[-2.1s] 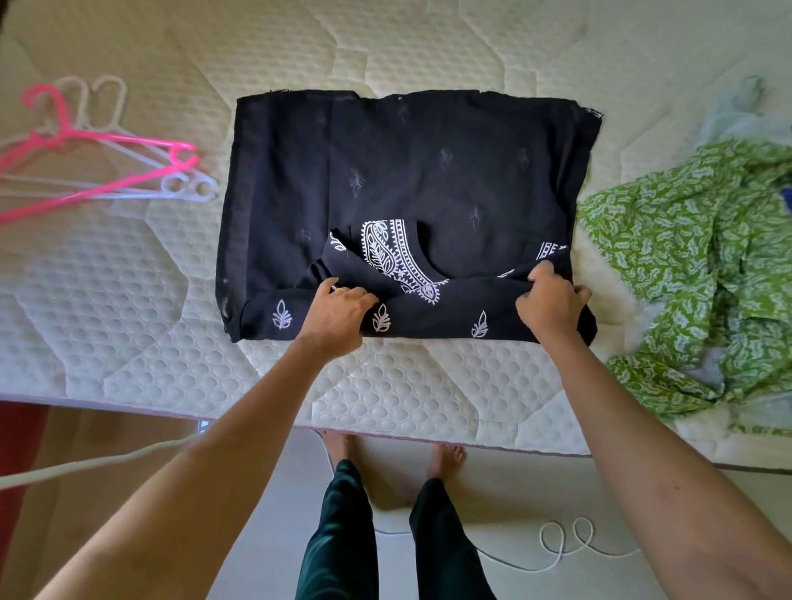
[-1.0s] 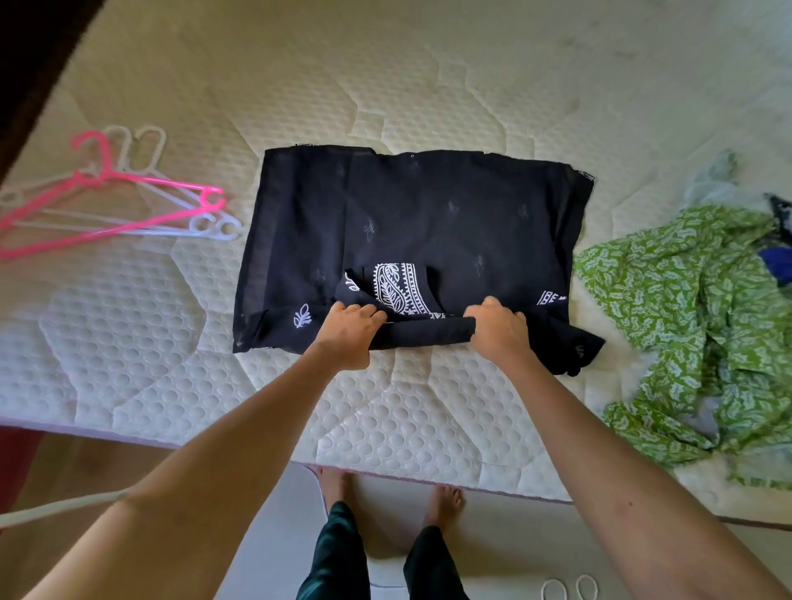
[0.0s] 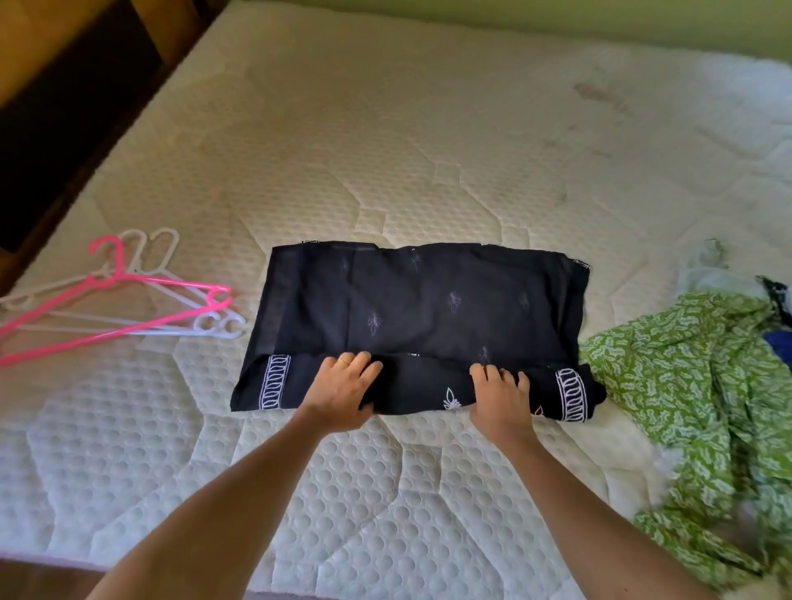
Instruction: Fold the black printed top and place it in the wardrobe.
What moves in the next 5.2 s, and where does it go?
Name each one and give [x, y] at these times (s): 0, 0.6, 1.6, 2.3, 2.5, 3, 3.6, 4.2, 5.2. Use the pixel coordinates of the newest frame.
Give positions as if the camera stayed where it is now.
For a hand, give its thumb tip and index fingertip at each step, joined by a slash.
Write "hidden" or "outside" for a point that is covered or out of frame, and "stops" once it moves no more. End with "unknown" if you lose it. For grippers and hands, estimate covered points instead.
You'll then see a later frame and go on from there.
black top with white print: [421, 332] [423, 339] [425, 331] [421, 352] [422, 347] [418, 363] [442, 366] [478, 369] [442, 365]
left hand: [366, 422]/[366, 381] [347, 364]/[357, 352] [346, 368]/[376, 339] [370, 405]/[374, 355] [345, 369]/[369, 336] [328, 348]/[315, 342] [360, 346]/[360, 331] [403, 363]/[375, 363] [397, 378]/[370, 363]
right hand: [480, 400]/[474, 370] [514, 376]/[509, 363] [521, 380]/[514, 358] [499, 421]/[492, 373] [510, 373]/[497, 355] [488, 363]/[496, 340] [353, 362]/[370, 350] [422, 369]/[407, 398] [434, 362]/[443, 363]

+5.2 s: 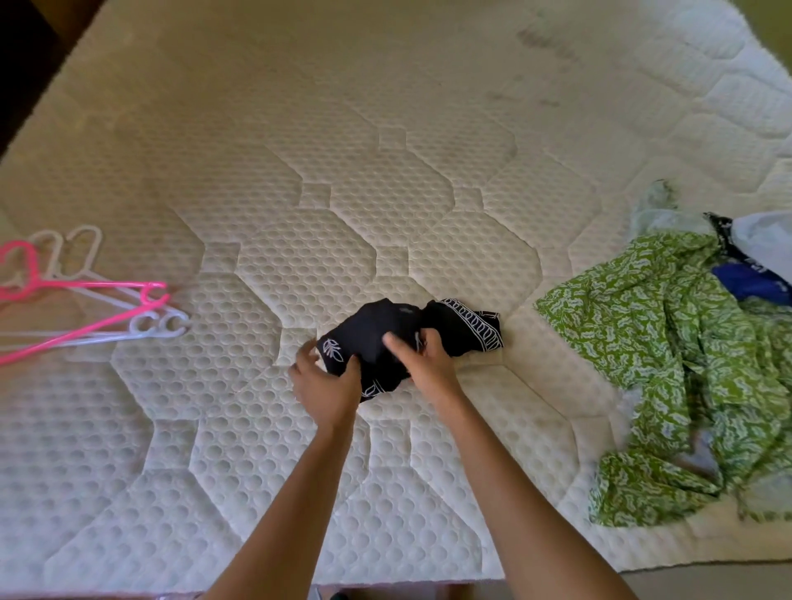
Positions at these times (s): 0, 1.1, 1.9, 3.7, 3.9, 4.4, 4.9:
black top with white print: [398, 336] [439, 352] [383, 337] hidden hidden hidden hidden
left hand: [353, 355]/[324, 344] [463, 388]/[452, 348] [328, 332]/[360, 337] unknown
right hand: [388, 334]/[400, 335] [487, 327]/[488, 325] [411, 290]/[399, 317] unknown

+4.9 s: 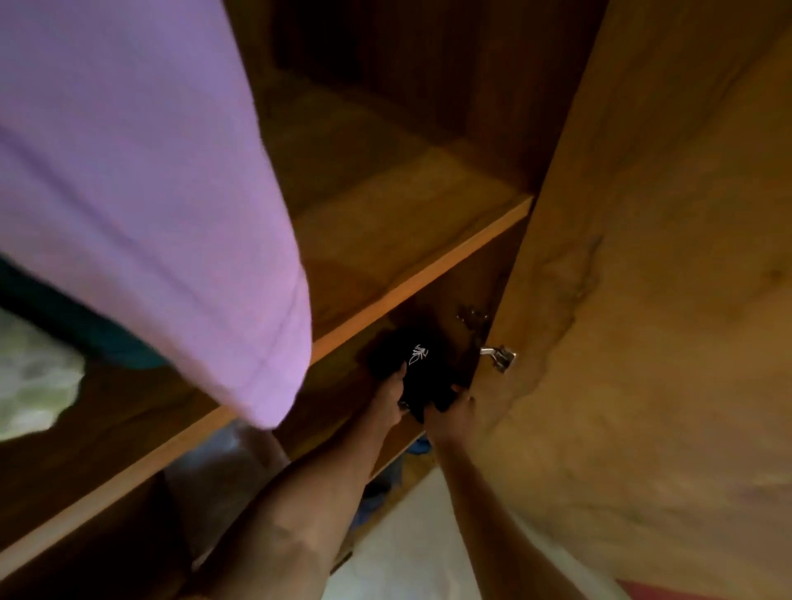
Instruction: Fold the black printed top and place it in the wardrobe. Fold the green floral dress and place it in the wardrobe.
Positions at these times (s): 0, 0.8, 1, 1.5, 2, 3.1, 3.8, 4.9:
black top with white print: [424, 371] [427, 356] [421, 349] [421, 349] hidden hidden hidden hidden
left hand: [409, 361]/[414, 375] [428, 357]/[412, 358] [525, 388]/[521, 383] unknown
right hand: [428, 404]/[452, 391] [449, 379]/[448, 373] [545, 396]/[526, 391] unknown

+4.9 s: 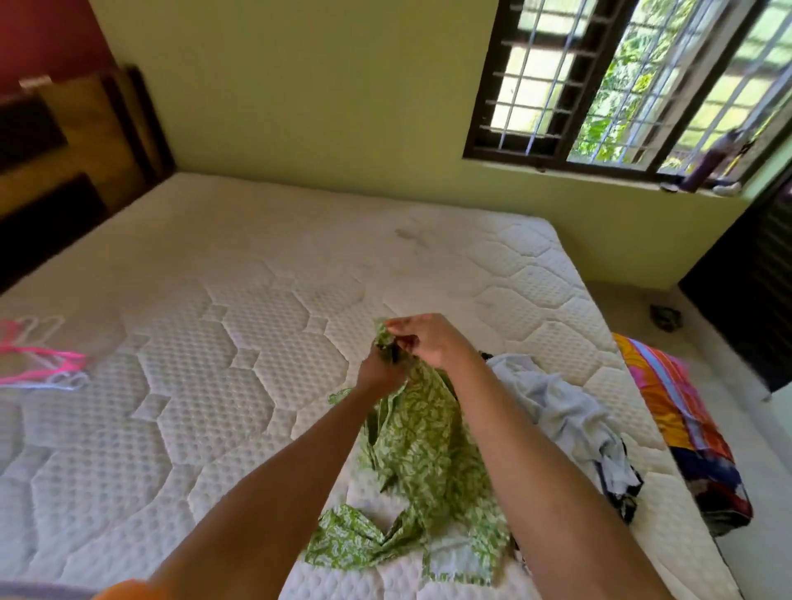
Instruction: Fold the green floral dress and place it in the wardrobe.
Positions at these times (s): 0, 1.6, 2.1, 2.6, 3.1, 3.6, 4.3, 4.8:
green floral dress: [421, 458] [239, 24] [284, 69] [285, 52] [294, 111] [299, 148] [276, 218] [234, 220]
right hand: [387, 336]/[385, 329] outside unknown

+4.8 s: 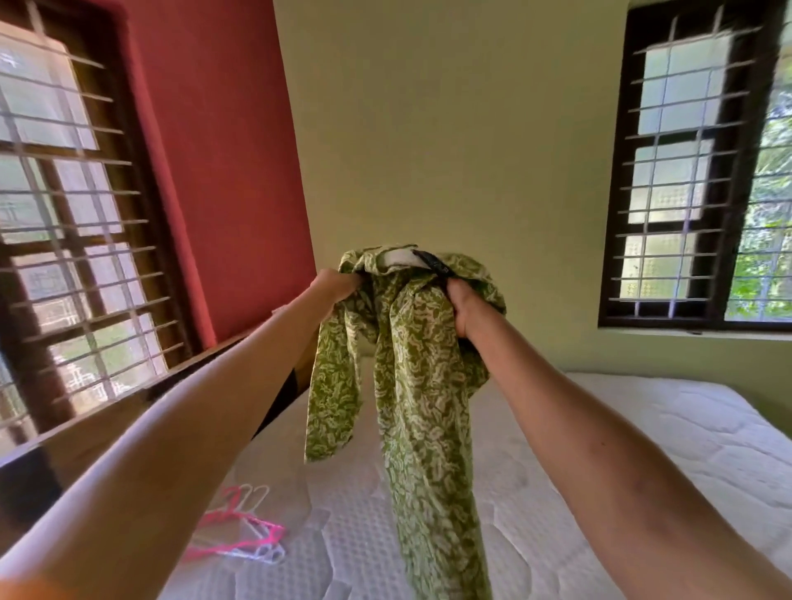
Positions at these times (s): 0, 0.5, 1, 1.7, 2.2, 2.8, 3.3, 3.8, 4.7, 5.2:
green floral dress: [421, 402] [405, 400] [400, 389] [378, 390] [369, 362] [405, 396] [404, 434] [416, 411] [449, 514] outside
left hand: [363, 275]/[342, 283] [347, 275]/[328, 285] [374, 332]/[387, 346] [337, 270]/[352, 282] [322, 279]/[319, 299] [334, 266]/[347, 283] [309, 300]/[303, 300] [346, 320]/[347, 321] [335, 522]/[336, 523] outside
right hand: [424, 261]/[413, 289] [411, 269]/[403, 295] [369, 259]/[357, 267] [353, 270]/[372, 288] [411, 242]/[401, 249] [426, 268]/[429, 278] [485, 305]/[487, 299] [497, 311]/[492, 308] [531, 563]/[530, 565] outside

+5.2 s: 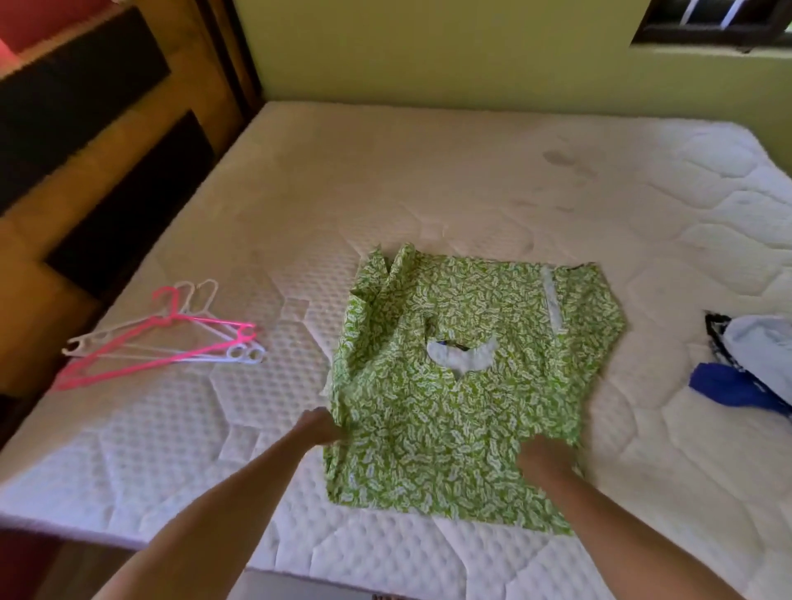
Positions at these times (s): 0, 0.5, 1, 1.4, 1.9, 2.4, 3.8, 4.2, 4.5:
green floral dress: [460, 390] [464, 375] [450, 371] [458, 386] [462, 391] [462, 393] [464, 388] [466, 386] [459, 389]
left hand: [348, 428]/[329, 439] [342, 348]/[333, 341] [319, 310]/[349, 323] [386, 351]/[406, 336] [396, 382]/[419, 357] [386, 388]/[412, 364] [390, 419]/[424, 393] [470, 438]/[469, 402] [513, 407]/[521, 366]
right hand: [535, 466]/[534, 468] [341, 320]/[365, 289] [342, 308]/[340, 307] [423, 281]/[418, 302] [455, 340]/[457, 336] [519, 370]/[518, 397] [546, 475]/[550, 450] [492, 475]/[506, 466] [551, 377]/[560, 334]

